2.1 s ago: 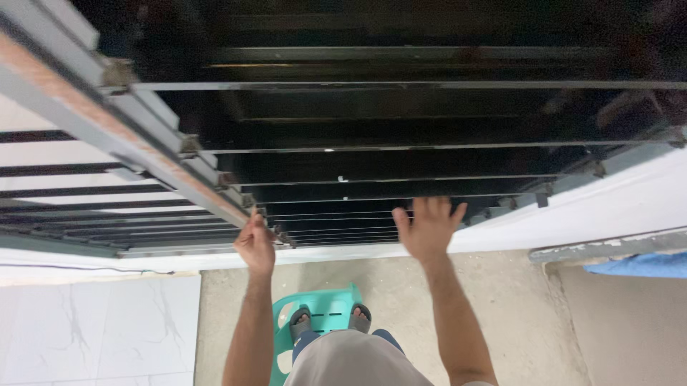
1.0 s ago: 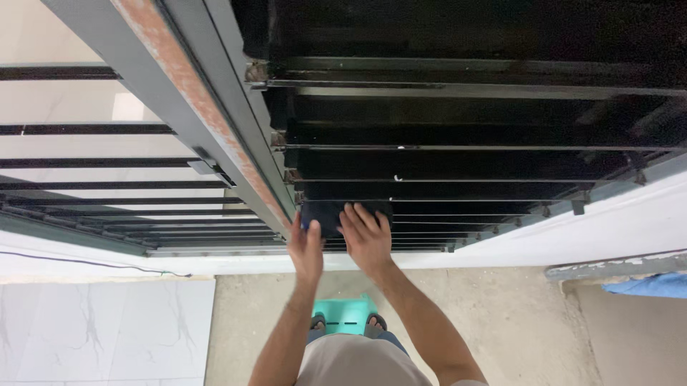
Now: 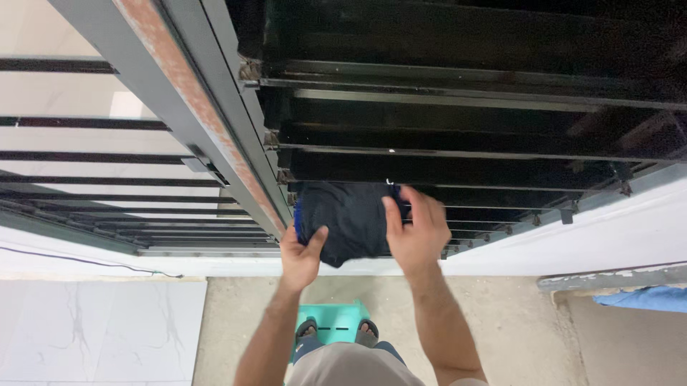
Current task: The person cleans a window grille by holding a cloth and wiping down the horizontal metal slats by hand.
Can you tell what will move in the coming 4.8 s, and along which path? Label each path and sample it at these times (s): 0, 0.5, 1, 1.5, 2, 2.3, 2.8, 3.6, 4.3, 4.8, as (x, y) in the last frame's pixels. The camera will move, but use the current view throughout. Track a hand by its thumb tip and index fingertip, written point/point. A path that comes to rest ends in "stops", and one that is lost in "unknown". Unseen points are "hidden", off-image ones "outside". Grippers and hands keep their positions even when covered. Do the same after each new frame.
dark navy cloth with blue trim: (348, 221) (337, 213) (347, 209) (424, 205) (500, 202) (472, 205) (346, 198) (475, 203) (465, 201) (347, 198)
left hand: (330, 231)/(326, 211) (300, 215)/(300, 203) (295, 222)/(293, 211) (291, 205)/(285, 196) (288, 200)/(282, 192) (289, 206)/(283, 197) (293, 216)/(291, 201) (283, 210)/(281, 198) (283, 214)/(281, 202) (295, 215)/(294, 201)
right hand: (385, 205)/(401, 193) (316, 241)/(339, 193) (298, 216)/(320, 178) (377, 206)/(401, 178) (458, 206)/(484, 184) (414, 208)/(449, 181) (291, 219)/(320, 175) (432, 206)/(453, 180) (420, 207)/(444, 183) (302, 222)/(321, 181)

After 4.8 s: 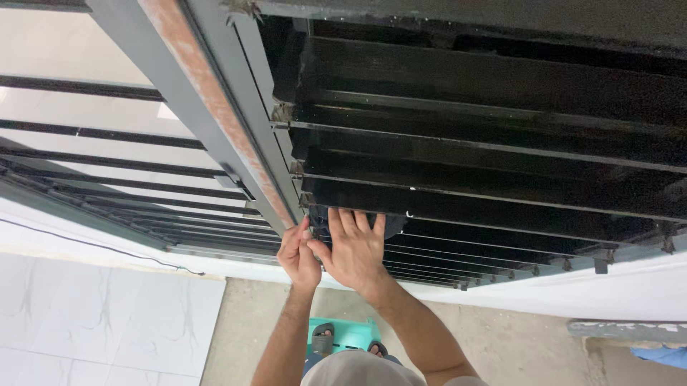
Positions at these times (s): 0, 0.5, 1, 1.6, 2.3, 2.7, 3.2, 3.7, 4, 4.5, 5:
dark navy cloth with blue trim: (357, 224) (412, 231) (537, 248) (450, 236) (363, 228) (470, 239) (550, 253) (410, 232) (354, 226) (385, 233) (499, 244)
left hand: (305, 234)/(306, 220) (301, 231)/(299, 220) (295, 227)/(298, 219) (299, 230)/(296, 220) (301, 232)/(305, 222) (295, 231)/(298, 220) (293, 230)/(298, 220) (298, 232)/(303, 224) (299, 232)/(306, 227) (300, 235)/(307, 232) (290, 232)/(300, 228)
right hand: (310, 243)/(333, 205) (371, 241)/(393, 211) (497, 239)/(518, 226) (400, 252)/(427, 219) (325, 245)/(344, 207) (432, 239)/(453, 215) (496, 238)/(520, 224) (361, 245)/(388, 212) (305, 247)/(330, 202) (335, 238)/(357, 207) (454, 231)/(468, 211)

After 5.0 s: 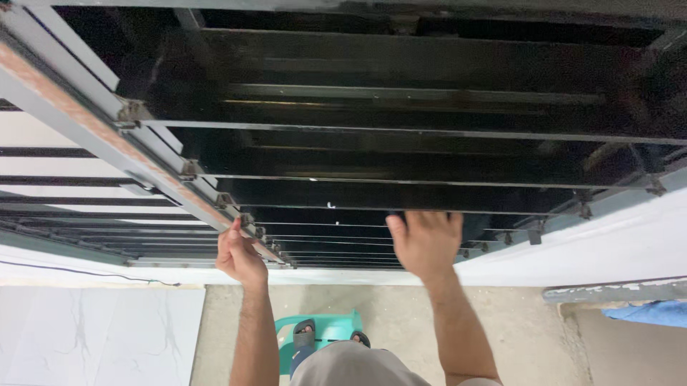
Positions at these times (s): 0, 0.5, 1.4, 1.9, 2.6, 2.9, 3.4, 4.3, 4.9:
dark navy cloth with blue trim: (435, 225) (480, 229) (295, 223) (375, 228) (474, 231) (378, 223) (291, 221) (440, 224) (436, 226)
right hand: (390, 217)/(405, 195) (429, 210)/(445, 198) (245, 245)/(263, 201) (328, 244)/(345, 209) (409, 226)/(437, 206) (322, 237)/(349, 204) (245, 247)/(259, 200) (405, 225)/(418, 200) (382, 227)/(406, 196)

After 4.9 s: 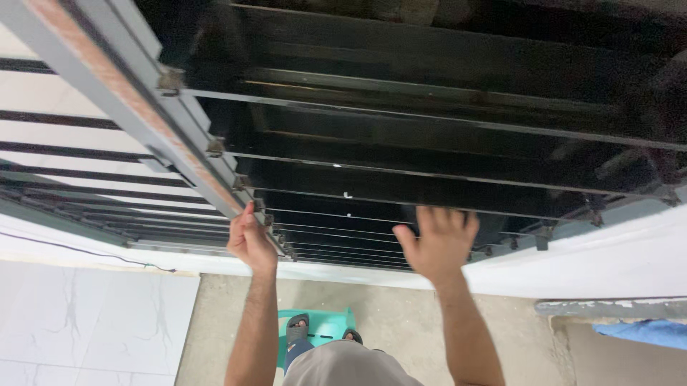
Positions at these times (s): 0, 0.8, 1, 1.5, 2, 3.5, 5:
dark navy cloth with blue trim: (453, 226) (313, 216) (355, 216) (465, 225) (483, 229) (481, 226) (313, 219)
left hand: (248, 217)/(251, 207) (261, 221)/(262, 210) (259, 221)/(259, 210) (257, 217)/(257, 205) (253, 216)/(253, 206) (447, 240)/(456, 212) (288, 245)/(295, 227)
right hand: (398, 224)/(424, 194) (270, 239)/(286, 193) (309, 235)/(326, 197) (423, 225)/(441, 197) (421, 227)/(450, 200) (460, 237)/(471, 210) (323, 210)/(351, 190)

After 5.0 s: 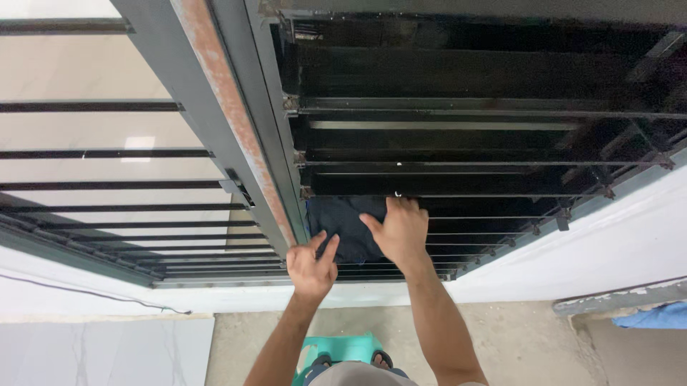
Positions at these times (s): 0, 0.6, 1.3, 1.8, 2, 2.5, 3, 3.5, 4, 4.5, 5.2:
dark navy cloth with blue trim: (352, 228) (380, 206) (370, 199) (424, 203) (466, 203) (548, 201) (437, 200) (370, 195) (442, 196) (571, 195) (377, 189)
left hand: (328, 257)/(336, 237) (366, 264)/(371, 261) (334, 223)/(314, 207) (302, 205)/(299, 202) (301, 204)/(301, 204) (297, 200)/(297, 198) (302, 200)/(299, 198) (305, 200)/(302, 195) (301, 199)/(298, 196) (290, 201)/(291, 198) (306, 202)/(303, 197)
right hand: (361, 219)/(386, 198) (412, 211)/(429, 190) (327, 227)/(354, 179) (386, 215)/(405, 180) (428, 209)/(449, 177) (511, 208)/(535, 183) (388, 225)/(418, 183) (326, 235)/(346, 190) (399, 221)/(416, 184) (519, 197)/(535, 175) (332, 220)/(351, 175)

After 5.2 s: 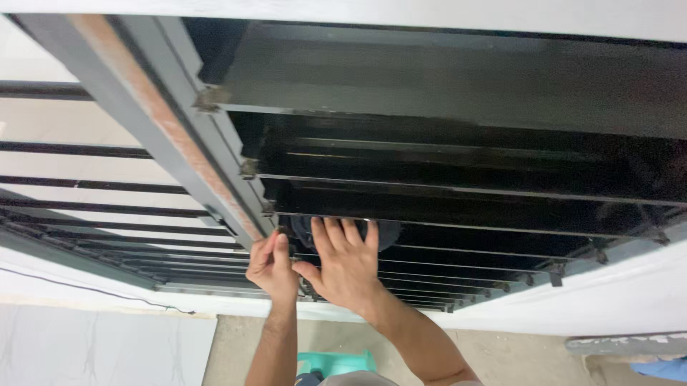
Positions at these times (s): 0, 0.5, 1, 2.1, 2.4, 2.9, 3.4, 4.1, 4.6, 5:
dark navy cloth with blue trim: (343, 235) (377, 241) (523, 257) (321, 236) (330, 240) (450, 249) (556, 254) (413, 243) (328, 234) (388, 243)
left hand: (280, 237)/(277, 232) (280, 240)/(275, 235) (270, 239)/(271, 236) (279, 238)/(275, 237) (277, 240)/(275, 240) (278, 237)/(275, 243) (266, 236)/(266, 241) (282, 234)/(280, 238) (284, 239)/(284, 239) (279, 238)/(279, 242)
right hand: (295, 266)/(319, 219) (332, 263)/(350, 221) (482, 253)/(496, 234) (269, 257)/(291, 218) (287, 263)/(306, 225) (409, 263)/(421, 230) (522, 252)/(527, 233) (378, 257)/(404, 220) (284, 258)/(309, 215) (354, 251)/(370, 220)

